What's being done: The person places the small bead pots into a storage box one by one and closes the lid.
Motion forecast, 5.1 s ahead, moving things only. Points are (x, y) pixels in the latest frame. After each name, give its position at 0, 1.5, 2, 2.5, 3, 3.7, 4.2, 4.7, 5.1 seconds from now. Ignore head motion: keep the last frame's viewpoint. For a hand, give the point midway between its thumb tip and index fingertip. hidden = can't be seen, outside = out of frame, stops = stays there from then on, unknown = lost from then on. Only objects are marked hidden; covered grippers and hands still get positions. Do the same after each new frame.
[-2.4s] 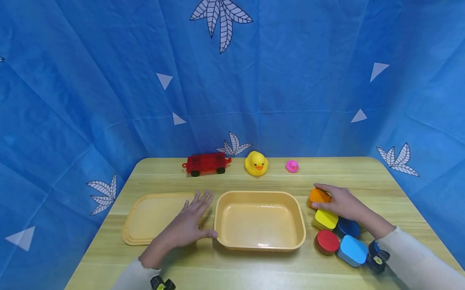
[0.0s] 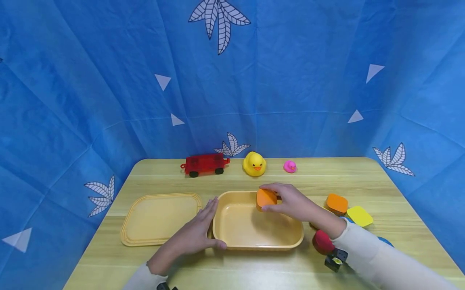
orange square bead pot: (267, 199) (229, 210) stops
right hand: (262, 197) (226, 208) (231, 204) (247, 201) (264, 199) (298, 193) (324, 193) (330, 200) (330, 201)

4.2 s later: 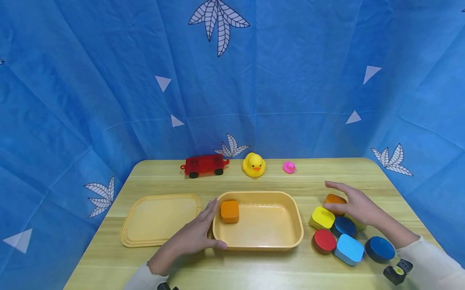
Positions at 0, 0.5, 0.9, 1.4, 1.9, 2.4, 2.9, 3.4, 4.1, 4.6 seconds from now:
orange square bead pot: (335, 203) (335, 203) (335, 203) (335, 201) (332, 193) (317, 191) (294, 194) (271, 203) (252, 211) (249, 211)
right hand: (324, 193) (330, 200) (330, 202) (331, 198) (326, 190) (313, 189) (290, 193) (268, 202) (250, 210) (246, 209)

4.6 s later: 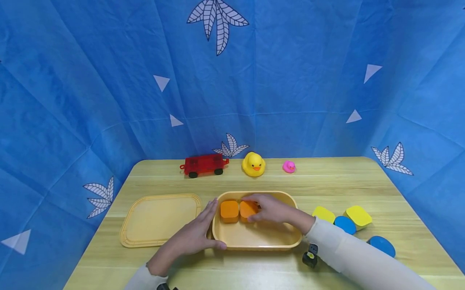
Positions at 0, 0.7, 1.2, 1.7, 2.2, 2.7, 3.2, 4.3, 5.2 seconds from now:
yellow square bead pot: (323, 214) (323, 214) (323, 214) (323, 214) (323, 214) (323, 214) (323, 218) (318, 209) (286, 202)
right hand: (246, 209) (249, 207) (263, 204) (276, 204) (298, 204) (310, 207) (315, 212) (311, 202) (281, 200)

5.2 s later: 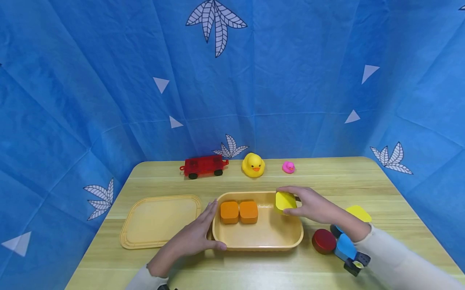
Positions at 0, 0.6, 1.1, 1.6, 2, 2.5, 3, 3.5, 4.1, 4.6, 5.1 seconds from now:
yellow square bead pot: (286, 201) (269, 210) (265, 212) stops
right hand: (281, 200) (266, 207) (261, 209) (260, 208) (265, 206) (276, 203) (292, 206) (310, 219) (321, 236) (321, 242) (318, 234)

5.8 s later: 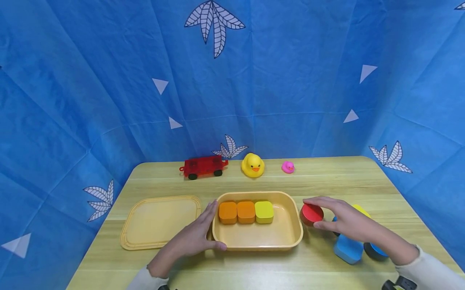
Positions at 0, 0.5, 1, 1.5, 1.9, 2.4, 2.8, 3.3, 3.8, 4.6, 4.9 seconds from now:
red round bead pot: (312, 214) (295, 205) (285, 206) (283, 209) stops
right hand: (308, 212) (292, 202) (282, 203) (279, 208) (278, 209) (280, 208) (289, 205) (306, 203) (327, 210) (337, 217) (340, 221)

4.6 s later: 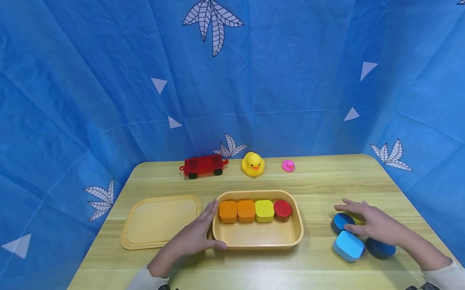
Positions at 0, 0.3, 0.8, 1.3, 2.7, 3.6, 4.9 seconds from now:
blue round bead pot: (343, 223) (343, 223) (343, 223) (340, 219) (276, 214) (235, 227) (229, 234)
right hand: (338, 216) (341, 219) (340, 223) (336, 217) (273, 212) (234, 227) (227, 230)

